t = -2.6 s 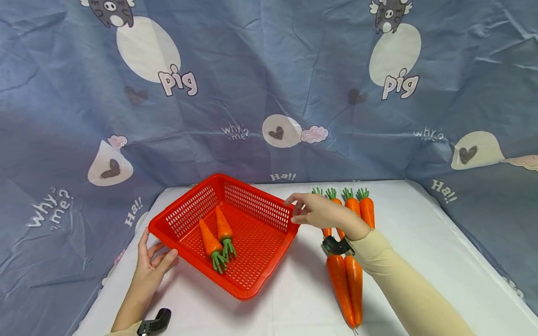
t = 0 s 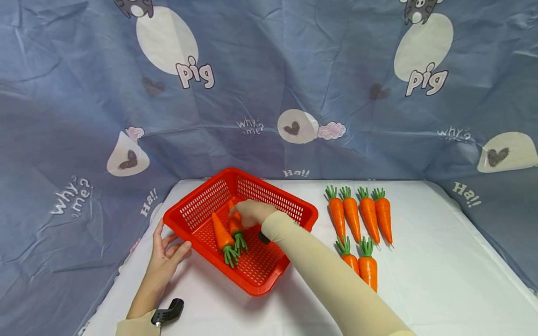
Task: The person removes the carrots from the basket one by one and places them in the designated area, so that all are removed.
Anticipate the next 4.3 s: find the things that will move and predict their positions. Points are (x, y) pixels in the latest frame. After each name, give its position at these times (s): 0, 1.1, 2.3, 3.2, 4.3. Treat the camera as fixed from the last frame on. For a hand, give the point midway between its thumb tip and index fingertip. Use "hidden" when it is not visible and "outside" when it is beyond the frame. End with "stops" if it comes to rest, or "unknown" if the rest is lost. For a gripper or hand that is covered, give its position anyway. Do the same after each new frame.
orange toy carrot with green top: (235, 225) (244, 230) (248, 233) (251, 236) (256, 241)
right hand: (232, 222) (242, 228) (244, 226) (249, 231) (253, 233)

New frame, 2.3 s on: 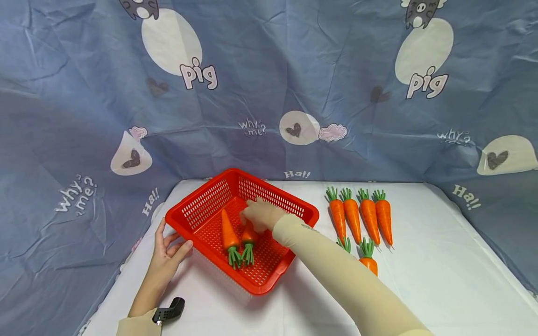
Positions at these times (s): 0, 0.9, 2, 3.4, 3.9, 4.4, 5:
orange toy carrot with green top: (249, 233) (252, 236) (257, 241) (261, 216) (260, 206) (263, 200) (267, 194)
right hand: (245, 226) (250, 231) (254, 233) (263, 214) (263, 209) (261, 205) (263, 201)

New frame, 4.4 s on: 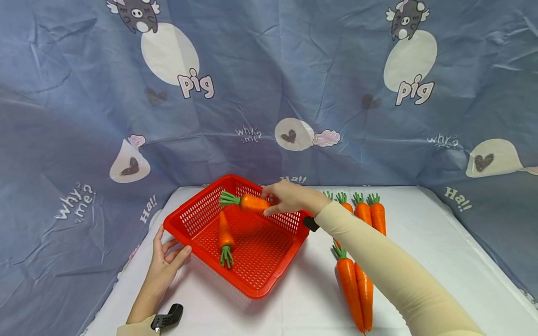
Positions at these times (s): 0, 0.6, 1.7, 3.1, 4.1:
orange toy carrot with green top: (260, 204) (263, 198) (283, 191) (310, 203) (333, 230)
right hand: (258, 209) (260, 205) (278, 197) (305, 209) (327, 233)

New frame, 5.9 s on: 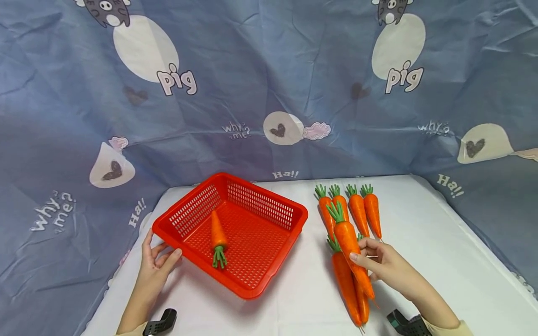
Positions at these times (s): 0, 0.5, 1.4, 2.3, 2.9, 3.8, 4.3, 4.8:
orange toy carrot with green top: (351, 251) (357, 258) (367, 265) (378, 269) (385, 276) (392, 286) (392, 287) (385, 282)
right hand: (347, 254) (353, 261) (360, 268) (372, 272) (378, 277) (387, 288) (387, 290) (379, 284)

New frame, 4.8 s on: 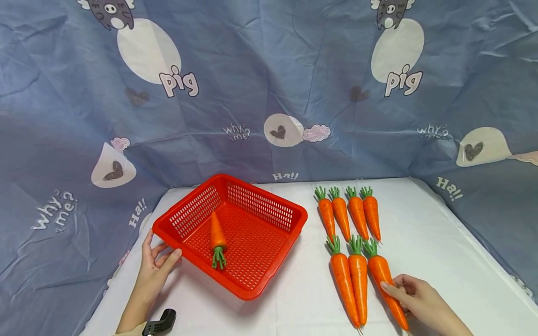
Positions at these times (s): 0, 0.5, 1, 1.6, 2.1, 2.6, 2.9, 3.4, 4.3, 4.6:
orange toy carrot with green top: (384, 284) (378, 279) (377, 279) (375, 279) (374, 279) (372, 288) stops
right hand: (378, 286) (372, 279) (372, 277) (372, 276) (375, 274) (375, 264) (370, 257) (351, 241) (321, 225) (317, 220)

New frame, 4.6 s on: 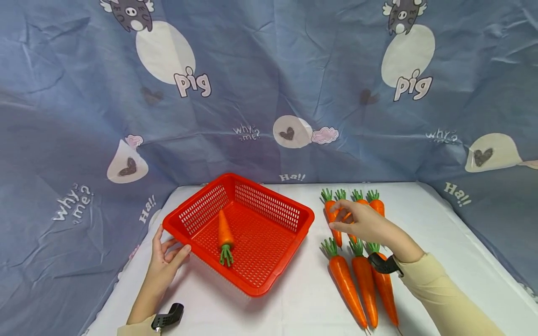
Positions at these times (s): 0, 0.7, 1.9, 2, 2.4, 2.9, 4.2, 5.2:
right hand: (324, 221) (303, 211) (266, 210) (262, 211) (247, 214) (236, 218) (223, 232) (232, 234)

